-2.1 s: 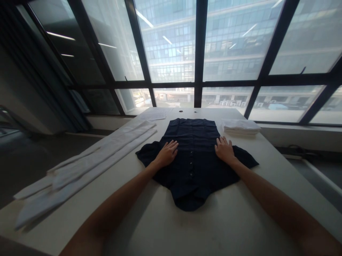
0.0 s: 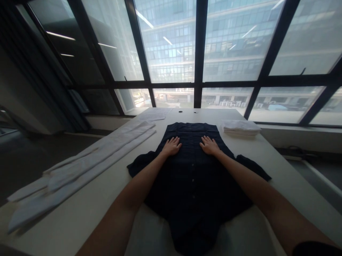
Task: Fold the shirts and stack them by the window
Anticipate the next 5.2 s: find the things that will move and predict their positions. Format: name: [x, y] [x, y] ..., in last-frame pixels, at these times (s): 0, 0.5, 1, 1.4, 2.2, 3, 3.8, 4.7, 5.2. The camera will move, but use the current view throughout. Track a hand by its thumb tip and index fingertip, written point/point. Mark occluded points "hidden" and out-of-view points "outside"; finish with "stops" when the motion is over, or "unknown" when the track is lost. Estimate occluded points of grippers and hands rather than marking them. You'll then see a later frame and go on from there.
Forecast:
left hand: [181, 144]/[180, 139] [170, 144]/[168, 139] [185, 141]/[185, 136] [181, 136]/[179, 132] [178, 130]/[177, 127] [172, 176]/[175, 163] [172, 157]/[175, 149] [172, 149]/[173, 144] [179, 147]/[177, 143]
right hand: [200, 143]/[202, 138] [211, 143]/[214, 138] [196, 140]/[195, 135] [202, 136]/[204, 132] [202, 131]/[203, 128] [213, 170]/[211, 159] [207, 154]/[208, 146] [208, 148]/[208, 142] [213, 147]/[212, 146]

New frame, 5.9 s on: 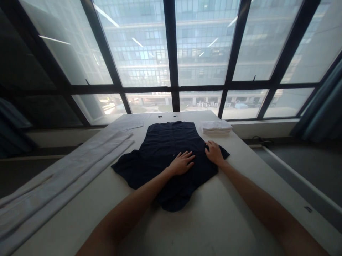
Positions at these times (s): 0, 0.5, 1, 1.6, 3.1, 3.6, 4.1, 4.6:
right hand: [207, 148]/[205, 142] [216, 146]/[219, 147] unknown

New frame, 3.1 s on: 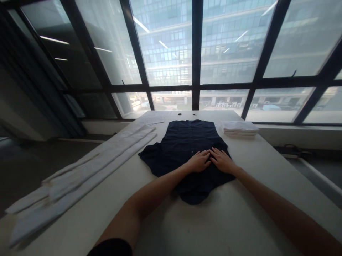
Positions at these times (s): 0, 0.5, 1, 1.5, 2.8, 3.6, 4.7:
left hand: [212, 162]/[213, 153] [213, 164]/[213, 154] [197, 158]/[198, 151] [146, 160]/[145, 154] [159, 146]/[157, 137] [178, 161]/[180, 152] [170, 148]/[171, 143]

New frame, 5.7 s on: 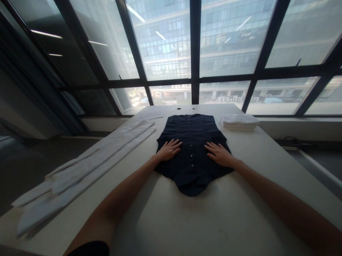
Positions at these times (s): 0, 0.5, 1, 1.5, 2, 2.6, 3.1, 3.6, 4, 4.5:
left hand: [179, 149]/[182, 142] [173, 144]/[174, 138] [177, 151]/[179, 144] [180, 192]/[189, 184] [182, 171]/[182, 165] [190, 183]/[196, 169] [191, 193]/[196, 172] [181, 179]/[187, 165] [180, 173]/[189, 162] [187, 187]/[195, 171]
right hand: [207, 154]/[203, 145] [210, 157]/[206, 148] [213, 153]/[209, 146] [214, 188]/[207, 182] [210, 172]/[204, 162] [207, 176]/[202, 172] [208, 195]/[196, 178] [219, 165]/[212, 169] [214, 170]/[205, 165] [209, 184]/[200, 178]

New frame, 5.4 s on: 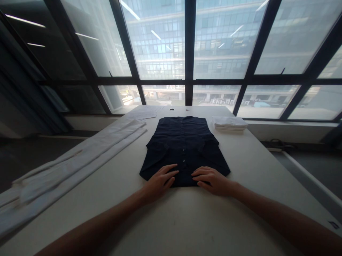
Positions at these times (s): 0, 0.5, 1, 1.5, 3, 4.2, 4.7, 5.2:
left hand: [174, 180]/[181, 172] [172, 175]/[178, 167] [171, 176]/[173, 171] [171, 174]/[173, 168] [176, 188]/[186, 177] [198, 154]/[201, 152] [199, 152]/[201, 150] [199, 151]/[201, 150]
right hand: [198, 184]/[191, 181] [201, 175]/[193, 172] [199, 178]/[198, 181] [200, 178]/[202, 183] [198, 181]/[195, 183] [200, 180]/[194, 180] [212, 156]/[207, 151] [218, 148]/[219, 147]

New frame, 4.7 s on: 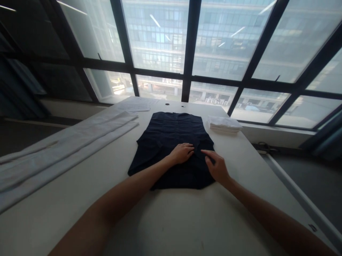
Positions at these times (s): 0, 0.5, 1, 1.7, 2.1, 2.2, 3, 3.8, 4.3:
navy button-up shirt: [176, 150] [177, 150] [174, 151] [169, 152] [171, 161] stops
left hand: [193, 152]/[195, 149] [194, 151]/[195, 150] [184, 137]/[186, 133] [185, 145]/[188, 141] [190, 153]/[191, 145] [191, 156]/[194, 147] [194, 161]/[198, 153] [188, 153]/[189, 145] [188, 152]/[189, 146]
right hand: [207, 158]/[202, 151] [212, 149]/[214, 148] [196, 142]/[195, 135] [185, 157]/[185, 148] [183, 184]/[181, 168] [184, 185]/[180, 171] [192, 132]/[192, 128] [192, 149]/[187, 140] [196, 197]/[184, 187]

